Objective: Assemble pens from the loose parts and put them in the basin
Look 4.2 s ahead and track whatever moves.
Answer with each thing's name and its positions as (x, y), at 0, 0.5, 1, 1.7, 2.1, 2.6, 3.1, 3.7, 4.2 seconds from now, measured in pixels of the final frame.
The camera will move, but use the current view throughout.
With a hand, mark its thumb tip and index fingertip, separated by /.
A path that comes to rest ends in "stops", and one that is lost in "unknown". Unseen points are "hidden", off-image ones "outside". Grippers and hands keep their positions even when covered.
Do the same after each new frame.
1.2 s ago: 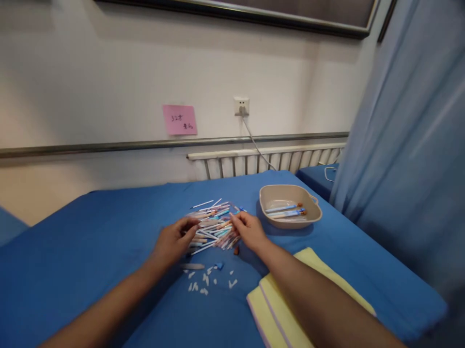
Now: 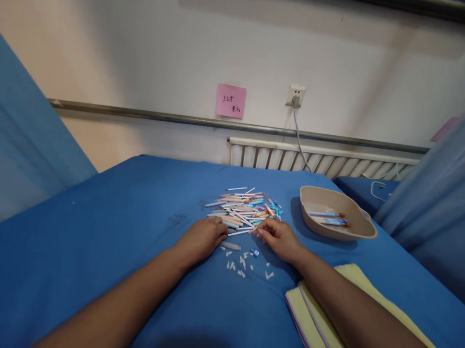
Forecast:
white pen refill: (241, 232) (239, 235) (239, 239) (238, 237) (247, 236) (256, 234) (257, 230) (261, 226) (257, 225)
translucent gray pen barrel: (231, 246) (231, 246) (231, 246) (231, 246) (231, 246) (231, 246) (233, 237) (217, 224) (207, 212)
left hand: (226, 236)/(226, 240) (223, 230)/(220, 237) (223, 237)/(226, 238) (223, 236)/(225, 243) (234, 244)/(236, 248) (220, 236)/(223, 237) (230, 238)/(229, 238) (217, 221)/(214, 224) (214, 212)/(213, 211)
right hand: (259, 231)/(258, 235) (258, 235)/(255, 237) (258, 235)/(254, 236) (258, 235)/(255, 236) (255, 239)/(251, 232) (268, 221)/(265, 226) (269, 219)/(265, 223) (273, 214)/(269, 217) (269, 217)/(264, 220)

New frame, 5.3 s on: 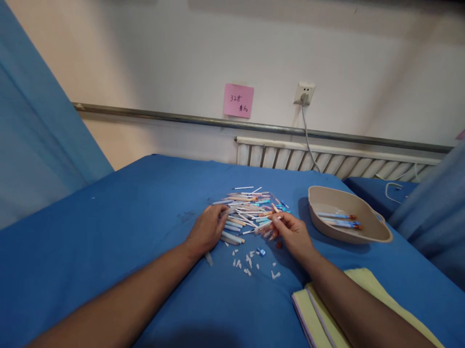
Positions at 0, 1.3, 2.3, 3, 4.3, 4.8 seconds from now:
left hand: (227, 214)/(228, 212) (212, 221)/(216, 220) (217, 231)/(221, 230) (229, 239)/(232, 238) (233, 229)/(234, 226) (232, 227)/(233, 224)

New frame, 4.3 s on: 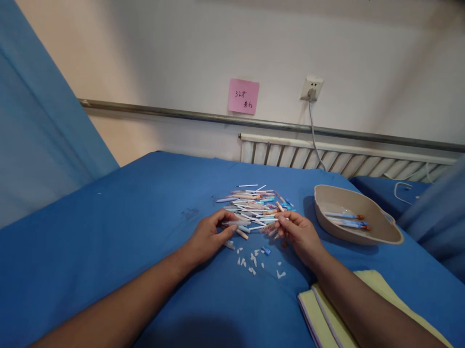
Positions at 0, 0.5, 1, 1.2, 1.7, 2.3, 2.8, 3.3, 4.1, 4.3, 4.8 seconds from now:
white pen refill: (267, 224) (269, 224) (268, 223) (260, 226) (253, 237) (256, 236) (260, 235) (261, 231) (262, 230) (261, 230) (257, 238)
translucent pen barrel: (235, 223) (235, 221) (236, 223) (238, 227) (241, 239) (243, 235) (241, 234) (234, 225) (233, 223) (233, 225) (242, 237)
left hand: (238, 226)/(238, 224) (236, 225)/(237, 222) (240, 227)/(239, 224) (242, 231)/(242, 229) (244, 243)/(247, 242) (245, 241)/(247, 237) (244, 238)/(244, 235) (235, 229)/(236, 224) (235, 226)/(233, 223) (236, 228)/(234, 225) (246, 242)/(247, 239)
right hand: (280, 217)/(276, 218) (281, 217)/(277, 216) (279, 217)/(275, 219) (274, 221)/(267, 224) (265, 237)/(252, 232) (265, 238)/(254, 239) (269, 236)/(261, 244) (273, 232)/(265, 240) (274, 231)/(267, 240) (273, 232)/(266, 240) (265, 239)/(253, 237)

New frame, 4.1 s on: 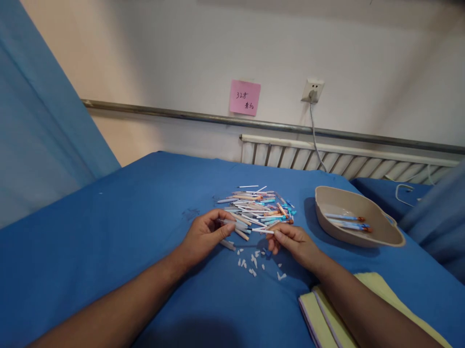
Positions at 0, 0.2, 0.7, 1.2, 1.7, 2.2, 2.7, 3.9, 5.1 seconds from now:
white pen refill: (263, 231) (262, 231) (257, 239) (256, 239) (260, 238) (261, 233) (263, 233) (261, 227) (261, 228)
translucent pen barrel: (234, 223) (234, 225) (243, 238) (245, 238) (241, 234) (234, 226) (231, 224) (230, 229) (230, 220)
left hand: (236, 227)/(233, 224) (237, 228)/(235, 226) (247, 242)/(247, 240) (251, 243)/(248, 241) (244, 239)/(243, 236) (239, 230)/(235, 225) (236, 227)/(233, 224) (236, 234)/(235, 234) (237, 223)/(234, 222)
right hand: (275, 232)/(268, 240) (274, 233)/(267, 241) (266, 240)/(254, 238) (263, 241)/(257, 253) (269, 239)/(263, 248) (273, 235)/(266, 243) (273, 233)/(268, 243) (274, 226)/(269, 236) (273, 229)/(269, 238)

